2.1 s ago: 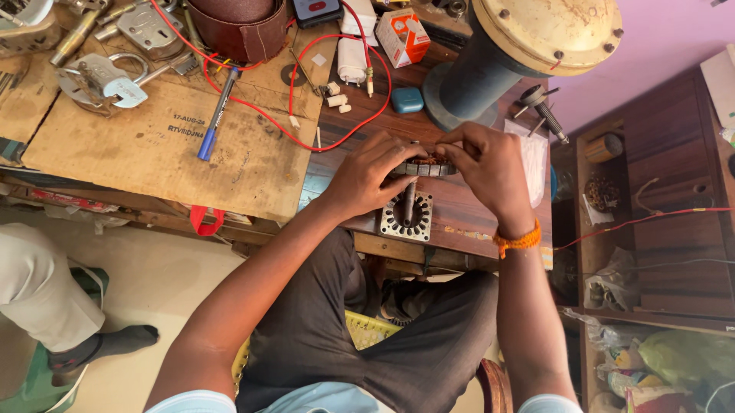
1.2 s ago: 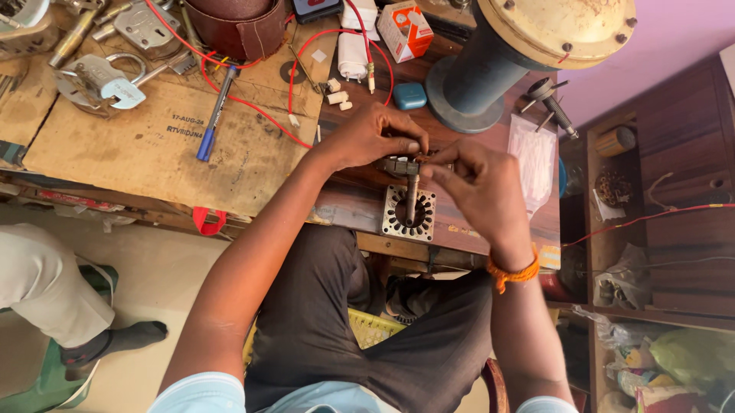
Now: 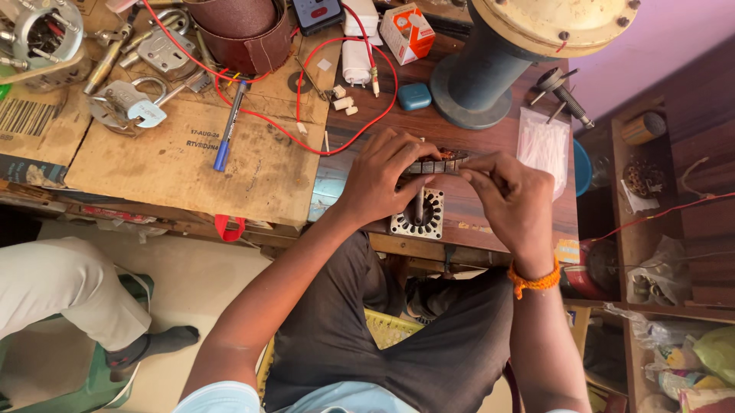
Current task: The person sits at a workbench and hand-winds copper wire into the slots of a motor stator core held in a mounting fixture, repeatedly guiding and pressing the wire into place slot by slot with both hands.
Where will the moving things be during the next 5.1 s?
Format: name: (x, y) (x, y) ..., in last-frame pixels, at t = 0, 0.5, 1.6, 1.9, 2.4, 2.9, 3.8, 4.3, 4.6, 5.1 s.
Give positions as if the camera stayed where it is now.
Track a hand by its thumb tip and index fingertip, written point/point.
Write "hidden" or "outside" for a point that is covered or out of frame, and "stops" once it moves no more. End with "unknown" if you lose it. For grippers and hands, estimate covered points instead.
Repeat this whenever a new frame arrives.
thin copper wire strand: (459, 170) (439, 126) (420, 194) (442, 195) (448, 169) (438, 130) (420, 184) (430, 213) (470, 199) (452, 136)
left hand: (431, 180)/(433, 154) (440, 185)/(429, 131) (428, 155)/(432, 147) (431, 181)/(430, 152) (426, 180)/(430, 155) (433, 180)/(432, 151) (423, 152)/(431, 144) (431, 185)/(433, 155) (432, 180)/(437, 151) (435, 178)/(436, 151)
right hand: (467, 171)/(473, 167) (440, 126)/(447, 121) (420, 201)/(427, 194) (446, 198)/(448, 192) (455, 170)/(459, 166) (441, 129)/(448, 126) (425, 189)/(429, 183) (436, 219)/(437, 214) (475, 198)/(476, 194) (455, 134)/(464, 130)

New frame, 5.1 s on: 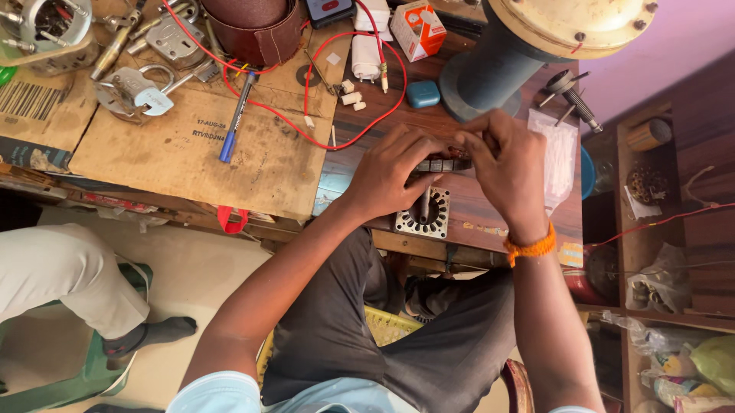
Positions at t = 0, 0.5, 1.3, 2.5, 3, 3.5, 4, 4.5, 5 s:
thin copper wire strand: (458, 135) (450, 124) (430, 181) (453, 137) (437, 145) (428, 179) (434, 200) (431, 195) (426, 200)
left hand: (439, 177)/(441, 150) (439, 140)/(448, 128) (427, 150)/(435, 145) (439, 177)/(440, 148) (434, 148)/(441, 140) (422, 153)/(428, 147) (384, 71)/(384, 54) (355, 26)/outside (418, 110)/(424, 86)
right hand: (462, 134)/(471, 130) (456, 122)/(466, 120) (432, 186)/(439, 182) (458, 134)/(463, 133) (445, 145)/(452, 138) (431, 184)/(437, 179) (440, 204)/(441, 200) (438, 200)/(437, 195) (434, 205)/(431, 199)

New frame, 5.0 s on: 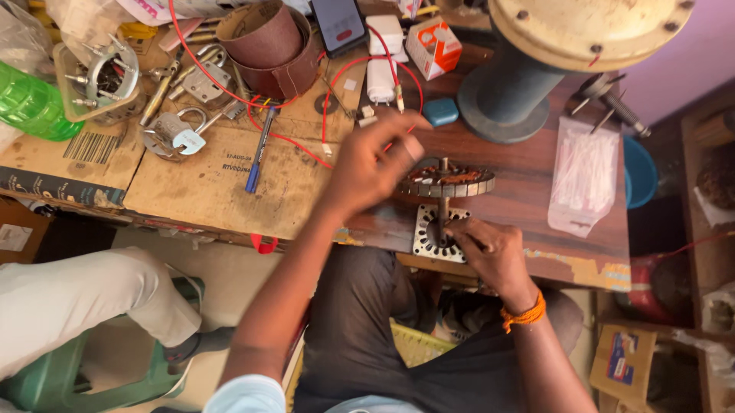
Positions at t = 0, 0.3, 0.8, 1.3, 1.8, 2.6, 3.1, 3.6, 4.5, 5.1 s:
thin copper wire strand: (446, 228) (466, 232) (471, 187) (460, 143) (444, 181) (494, 228) (469, 163) (460, 152) (425, 233) (475, 214)
left hand: (424, 143)/(429, 118) (453, 208)/(460, 177) (449, 212)/(448, 179) (453, 185)/(445, 132) (444, 178)/(451, 169) (450, 209)/(450, 173) (447, 209)/(445, 175) (456, 169)/(459, 155) (436, 179)/(443, 169) (444, 210)/(449, 183)
right hand: (454, 233)/(451, 227) (472, 233)/(472, 229) (478, 189)/(485, 186) (462, 142)/(470, 137) (454, 185)/(464, 182) (500, 228)/(503, 221) (475, 161)/(483, 160) (461, 148)/(472, 144) (436, 239)/(432, 233) (482, 216)/(487, 211)

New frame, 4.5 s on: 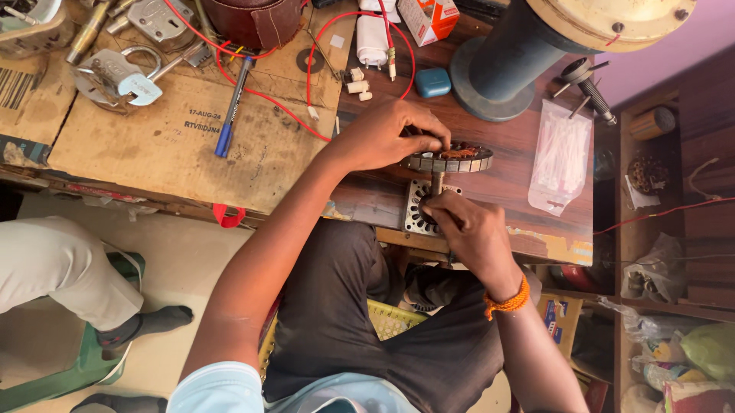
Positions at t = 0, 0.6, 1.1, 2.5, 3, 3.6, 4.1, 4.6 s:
thin copper wire strand: (424, 204) (476, 186) (471, 161) (440, 209) (483, 185) (472, 126) (472, 129) (446, 184)
left hand: (440, 150)/(447, 140) (444, 182)/(456, 154) (446, 180)/(452, 154) (451, 186)/(454, 148) (448, 181)/(460, 153) (450, 182)/(457, 140) (461, 145)/(461, 132) (445, 151)/(452, 143)
right hand: (432, 211)/(429, 205) (483, 188)/(487, 184) (479, 162)/(485, 159) (446, 210)/(445, 207) (490, 186)/(493, 185) (475, 124)/(486, 124) (479, 128)/(484, 123) (449, 186)/(458, 182)

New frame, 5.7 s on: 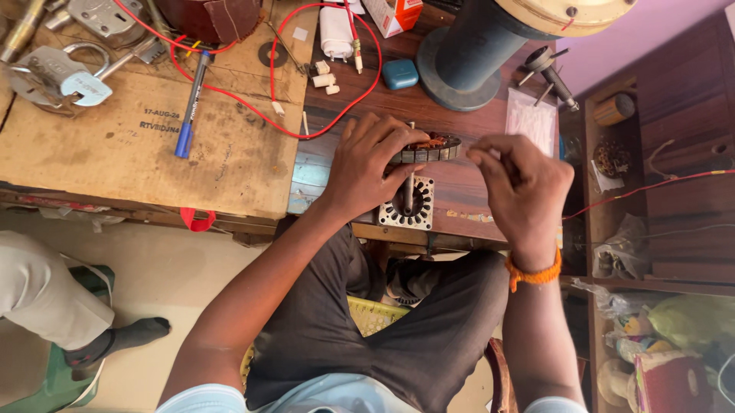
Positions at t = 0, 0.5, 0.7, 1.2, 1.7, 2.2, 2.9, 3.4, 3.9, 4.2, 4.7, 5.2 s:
thin copper wire strand: (469, 151) (427, 88) (431, 86) (414, 169) (421, 201) (449, 154) (433, 131) (425, 106) (413, 153) (405, 162) (422, 193) (444, 148)
left hand: (421, 166)/(422, 137) (432, 162)/(415, 126) (435, 120)/(423, 92) (412, 135)/(421, 129) (419, 178)/(435, 138) (419, 167)/(427, 139) (415, 164)/(421, 137) (424, 135)/(416, 82) (405, 137)/(411, 126) (404, 140)/(410, 129) (416, 172)/(432, 133) (413, 167)/(416, 134)
right hand: (475, 149)/(484, 147) (428, 86)/(443, 85) (436, 81)/(448, 81) (412, 172)/(422, 166) (425, 202)/(427, 200) (457, 154)/(464, 154) (441, 130)/(448, 129) (429, 105)/(436, 101) (423, 153)/(431, 148) (412, 164)/(419, 160) (430, 197)/(429, 189) (453, 147)/(456, 144)

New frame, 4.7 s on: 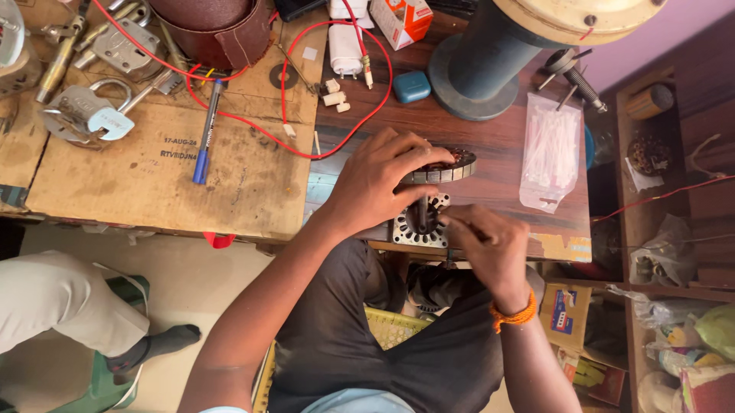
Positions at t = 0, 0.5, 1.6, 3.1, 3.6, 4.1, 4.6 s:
thin copper wire strand: (440, 216) (461, 172) (424, 195) (453, 130) (454, 139) (444, 146) (450, 149)
left hand: (432, 197)/(448, 157) (429, 191)/(431, 158) (422, 159)/(430, 150) (447, 188)/(439, 136) (433, 147)/(439, 144) (444, 144)/(444, 134) (443, 143)/(443, 137)
right hand: (449, 220)/(447, 212) (471, 171)/(474, 168) (429, 203)/(436, 192) (457, 127)/(466, 126) (470, 131)/(481, 131) (452, 149)/(460, 146) (455, 153)/(464, 152)

